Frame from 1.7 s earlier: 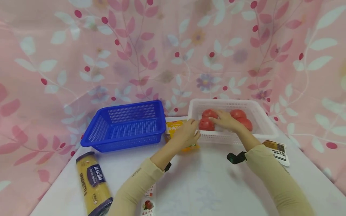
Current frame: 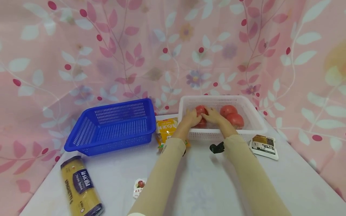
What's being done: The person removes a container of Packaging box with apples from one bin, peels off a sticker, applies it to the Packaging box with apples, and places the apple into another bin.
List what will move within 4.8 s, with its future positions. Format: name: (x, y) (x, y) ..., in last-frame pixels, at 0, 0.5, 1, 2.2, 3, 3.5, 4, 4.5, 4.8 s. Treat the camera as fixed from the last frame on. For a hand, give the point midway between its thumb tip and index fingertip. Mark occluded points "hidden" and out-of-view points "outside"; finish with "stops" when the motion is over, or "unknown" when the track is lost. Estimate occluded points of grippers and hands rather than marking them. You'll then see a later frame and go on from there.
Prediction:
clear plastic box of red fruit: (201, 116) (203, 112) (203, 105) (177, 155) (171, 181) stops
left hand: (197, 113) (201, 106) (200, 99) (173, 165) (167, 191) (166, 192) (165, 193) (153, 192) (148, 196)
right hand: (202, 110) (206, 103) (207, 97) (185, 156) (177, 181) stops

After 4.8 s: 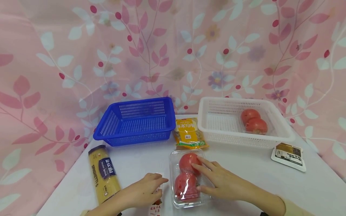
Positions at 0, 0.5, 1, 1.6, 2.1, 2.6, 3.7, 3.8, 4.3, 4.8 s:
white fruit sticker: (159, 179) (160, 179) (163, 181) (158, 180) (150, 161) (168, 152) (190, 146) (190, 148) (184, 154) (186, 146)
sticker backing strip with a fruit label: (156, 203) (161, 194) (160, 195) (156, 189) (151, 176) (169, 160) (186, 161) (187, 162) (183, 172) (168, 169)
left hand: (164, 189) (163, 193) (162, 192) (157, 188) (155, 175) (172, 163) (184, 163) (182, 163) (181, 174) (166, 168)
right hand: (193, 177) (194, 177) (194, 176) (196, 176) (195, 172) (183, 166) (191, 163) (193, 162) (199, 160) (202, 157)

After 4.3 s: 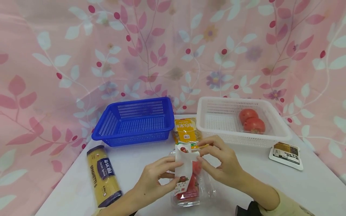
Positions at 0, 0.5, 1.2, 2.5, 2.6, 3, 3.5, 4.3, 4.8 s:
white fruit sticker: (187, 151) (191, 144) (192, 147) (187, 165) (187, 164) (188, 164) (188, 168) (190, 162) (190, 163)
sticker backing strip with a fruit label: (183, 171) (166, 168) (157, 177) (153, 195) stops
left hand: (180, 173) (166, 168) (157, 173) (167, 169) (171, 168) (181, 165) (186, 167) (188, 170) (189, 171)
right hand: (198, 159) (201, 156) (198, 156) (191, 173) (192, 173) (192, 173) (190, 177) (183, 181) (183, 187)

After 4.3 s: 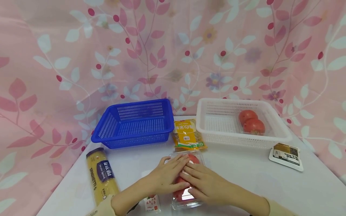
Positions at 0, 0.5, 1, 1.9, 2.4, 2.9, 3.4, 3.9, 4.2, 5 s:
clear plastic box of red fruit: (187, 179) (187, 179) (187, 179) (187, 179) (187, 179) (187, 179) (188, 181) (187, 180) (184, 179) (168, 152)
white fruit sticker: (190, 164) (190, 165) (190, 166) (188, 171) (188, 171) (188, 171) (188, 171) (187, 171) (185, 169) (169, 142)
left hand: (188, 172) (188, 173) (188, 174) (169, 174) (164, 173) (165, 172) (171, 176) (172, 176) (170, 173) (156, 143)
right hand: (183, 183) (183, 189) (182, 192) (188, 209) (193, 192) (199, 164) (195, 168) (194, 168) (191, 165) (176, 140)

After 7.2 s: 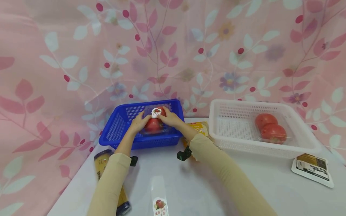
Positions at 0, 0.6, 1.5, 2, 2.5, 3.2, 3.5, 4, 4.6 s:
white fruit sticker: (156, 113) (157, 118) (157, 120) stops
left hand: (146, 112) (147, 119) (145, 117) (179, 137) (176, 196) (193, 191) (220, 168) (257, 118) (267, 123)
right hand: (159, 110) (159, 116) (159, 117) (185, 134) (221, 175) (240, 179) (256, 162) (273, 121) (278, 120)

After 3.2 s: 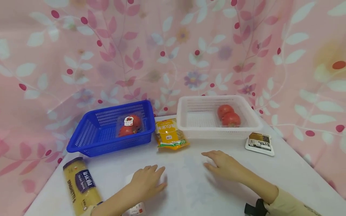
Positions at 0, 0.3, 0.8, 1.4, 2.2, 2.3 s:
left hand: (163, 178) (185, 154) (213, 109) (224, 112) (223, 116) (223, 115)
right hand: (203, 161) (213, 145) (226, 110) (232, 109) (227, 112) (226, 112)

